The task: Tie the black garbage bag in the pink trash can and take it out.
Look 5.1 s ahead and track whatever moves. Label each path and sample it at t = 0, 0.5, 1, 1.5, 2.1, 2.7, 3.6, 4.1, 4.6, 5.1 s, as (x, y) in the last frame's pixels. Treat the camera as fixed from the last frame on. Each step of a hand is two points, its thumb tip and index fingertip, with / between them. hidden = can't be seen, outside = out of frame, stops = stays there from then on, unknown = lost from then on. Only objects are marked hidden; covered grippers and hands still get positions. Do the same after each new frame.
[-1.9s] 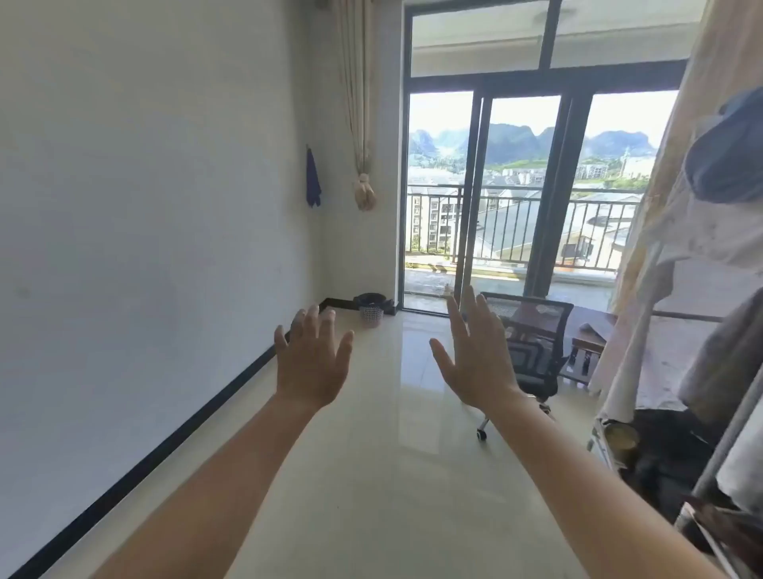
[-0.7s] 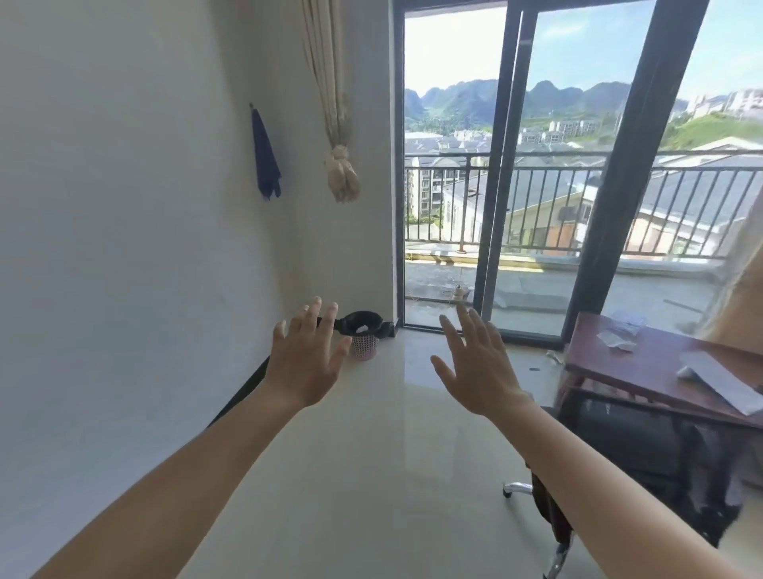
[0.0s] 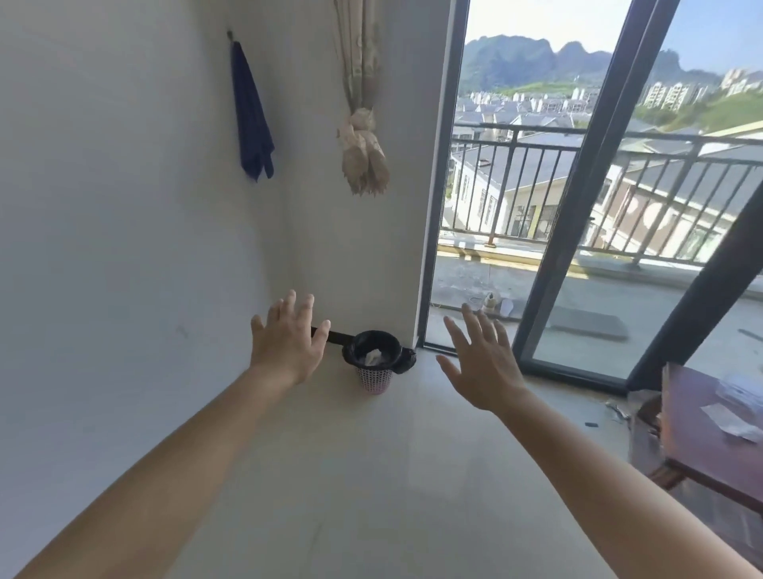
left hand: (323, 322)/(306, 295) (355, 258)/(344, 251) (336, 253)/(329, 255) (352, 306)/(347, 311) (337, 358)/(348, 366) (360, 329)/(356, 331) (364, 316)/(365, 315) (348, 314)/(344, 313) (361, 341)/(345, 329) (361, 322)/(363, 327)
right hand: (441, 356)/(450, 319) (426, 277)/(434, 259) (388, 267)/(397, 257) (393, 314)/(402, 311) (408, 358)/(403, 366) (400, 322)/(399, 324) (393, 342)/(396, 344) (385, 325)/(390, 324) (379, 346)/(393, 339) (380, 333)/(378, 334)

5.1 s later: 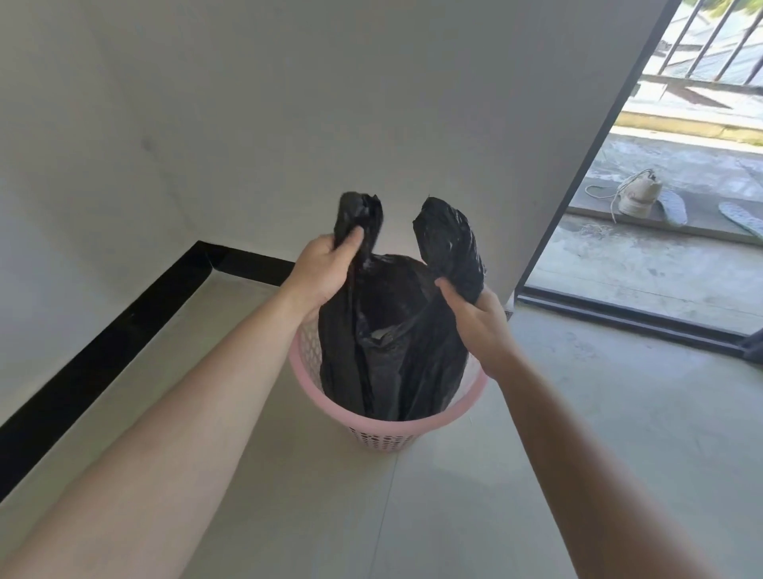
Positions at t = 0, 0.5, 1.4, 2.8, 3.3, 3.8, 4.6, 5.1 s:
black garbage bag: (392, 328) (383, 326) (377, 338) (386, 351) (388, 358) (399, 361) (379, 348) (382, 350)
left hand: (362, 228)/(372, 250) (384, 239)/(368, 237) (357, 252)/(345, 241) (383, 318)/(365, 316) (390, 277)/(391, 310) (413, 297)/(425, 318) (351, 282)/(356, 274) (354, 283)/(358, 275)
right hand: (442, 276)/(435, 281) (401, 283)/(406, 296) (424, 325)/(430, 339) (421, 290)/(422, 306) (406, 346)/(410, 349) (457, 225)/(433, 243) (391, 306)/(407, 254) (404, 308)/(402, 321)

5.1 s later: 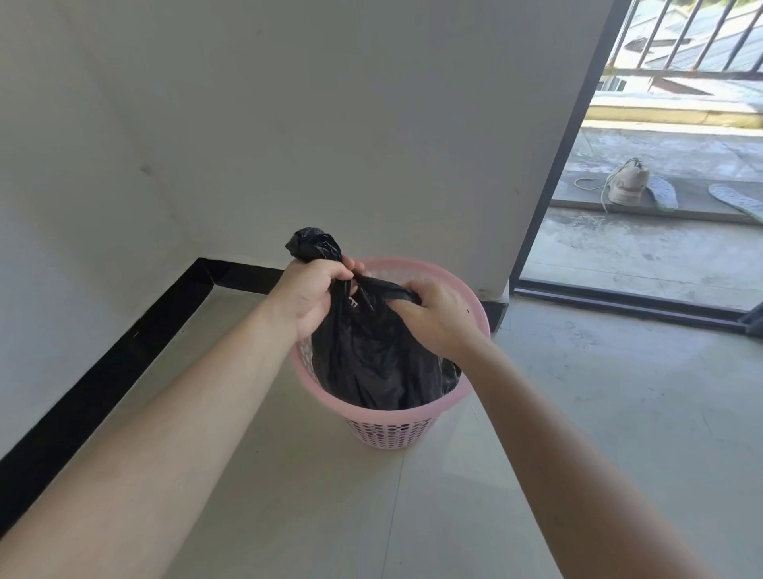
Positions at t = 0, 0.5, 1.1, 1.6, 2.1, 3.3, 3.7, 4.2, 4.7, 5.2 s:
black garbage bag: (377, 341) (379, 344) (390, 339) (388, 341) (394, 340) (399, 348) (401, 344) (399, 347) (396, 342) (395, 352)
left hand: (346, 280)/(349, 270) (339, 283)/(331, 274) (288, 260)/(303, 271) (289, 246)/(317, 284) (351, 205)/(368, 244) (398, 334)/(399, 336) (384, 301)/(387, 310) (379, 291)/(389, 304) (377, 276)/(356, 310) (374, 273)/(380, 298)
right hand: (395, 299)/(395, 312) (397, 272)/(380, 297) (496, 273)/(484, 265) (524, 253)/(488, 278) (468, 236)/(429, 250) (458, 241)/(454, 248) (449, 280)/(479, 286) (418, 296)/(411, 297) (417, 294)/(403, 288) (405, 296)/(400, 309)

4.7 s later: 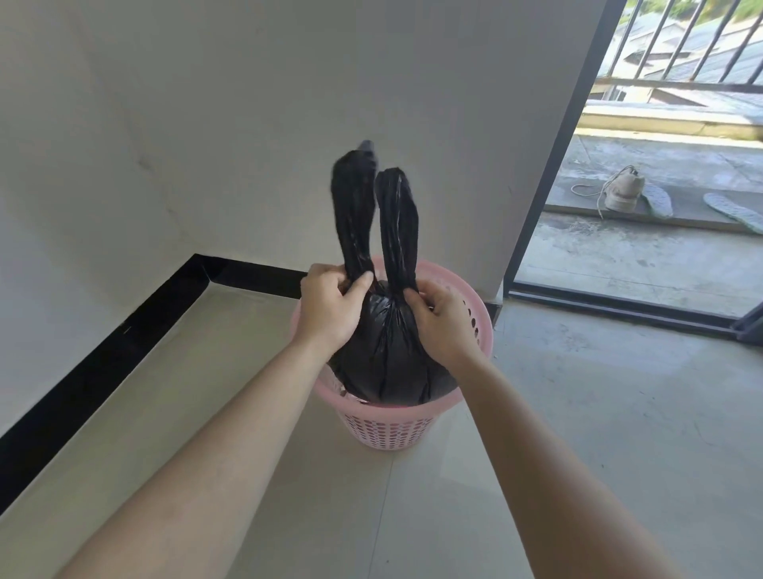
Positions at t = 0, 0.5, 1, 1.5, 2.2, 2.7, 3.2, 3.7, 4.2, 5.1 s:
black garbage bag: (386, 338) (386, 347) (383, 344) (379, 345) (387, 357) (397, 366) (395, 358) (396, 344) (392, 367) (381, 367)
left hand: (369, 271)/(347, 305) (366, 268)/(371, 293) (350, 266)/(369, 273) (357, 289)/(368, 285) (384, 278)/(390, 299) (364, 268)/(387, 291) (384, 306)/(370, 298) (375, 305)/(349, 292) (350, 297)/(350, 289) (373, 292)/(371, 280)
right hand: (409, 290)/(395, 284) (396, 291)/(391, 305) (406, 295)/(396, 310) (386, 298)/(376, 307) (398, 264)/(423, 234) (480, 236)/(453, 245) (417, 261)/(419, 230) (429, 278)/(426, 263) (391, 331)/(391, 320) (396, 347)/(376, 336)

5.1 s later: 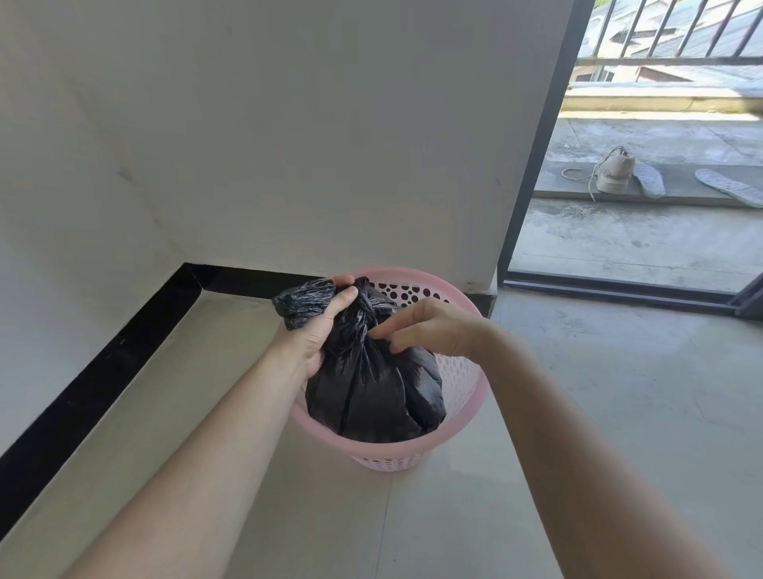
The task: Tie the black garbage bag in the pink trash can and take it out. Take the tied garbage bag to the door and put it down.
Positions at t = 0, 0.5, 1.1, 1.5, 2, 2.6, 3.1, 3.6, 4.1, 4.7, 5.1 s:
black garbage bag: (373, 367) (379, 365) (383, 366) (387, 367) (388, 367) (357, 310) hidden hidden hidden hidden hidden
left hand: (361, 291)/(358, 279) (366, 298)/(365, 290) (317, 265)/(333, 287) (326, 273)/(310, 286) (401, 353)/(373, 285) (329, 285)/(330, 231) unknown
right hand: (387, 346)/(366, 336) (391, 286)/(382, 279) (392, 299)/(405, 298) (428, 311)/(439, 314) (406, 310)/(423, 314) (382, 264)/(390, 225) unknown

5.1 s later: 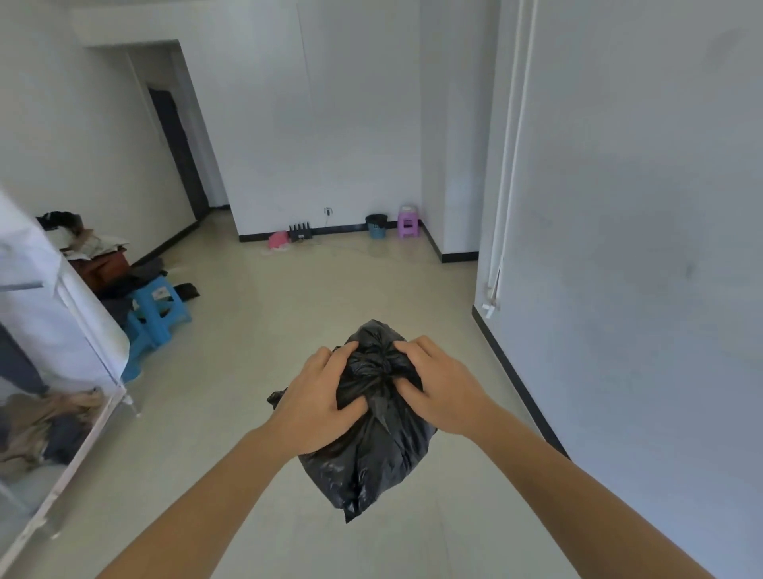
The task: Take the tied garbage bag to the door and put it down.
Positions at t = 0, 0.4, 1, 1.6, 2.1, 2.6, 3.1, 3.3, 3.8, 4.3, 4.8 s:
black garbage bag: (366, 418) (299, 304) (265, 239) (254, 204) (230, 189) (215, 179) (189, 179) (188, 177) (187, 174) (176, 172) (181, 167)
left hand: (370, 393)/(357, 339) (294, 274)/(286, 259) (263, 221)/(256, 211) (248, 194)/(244, 187) (225, 180)/(223, 176) (212, 170)/(211, 169) (184, 171)/(184, 171) (183, 168)/(183, 168) (182, 168)/(182, 167) (172, 167)/(172, 168) (178, 163)/(179, 163)
right hand: (396, 374)/(391, 343) (313, 275)/(308, 261) (275, 222)/(273, 216) (258, 192)/(256, 188) (232, 180)/(232, 177) (218, 173)/(218, 170) (191, 172)/(191, 174) (190, 168)/(190, 171) (188, 167)/(188, 170) (178, 166)/(177, 168) (185, 164)/(184, 164)

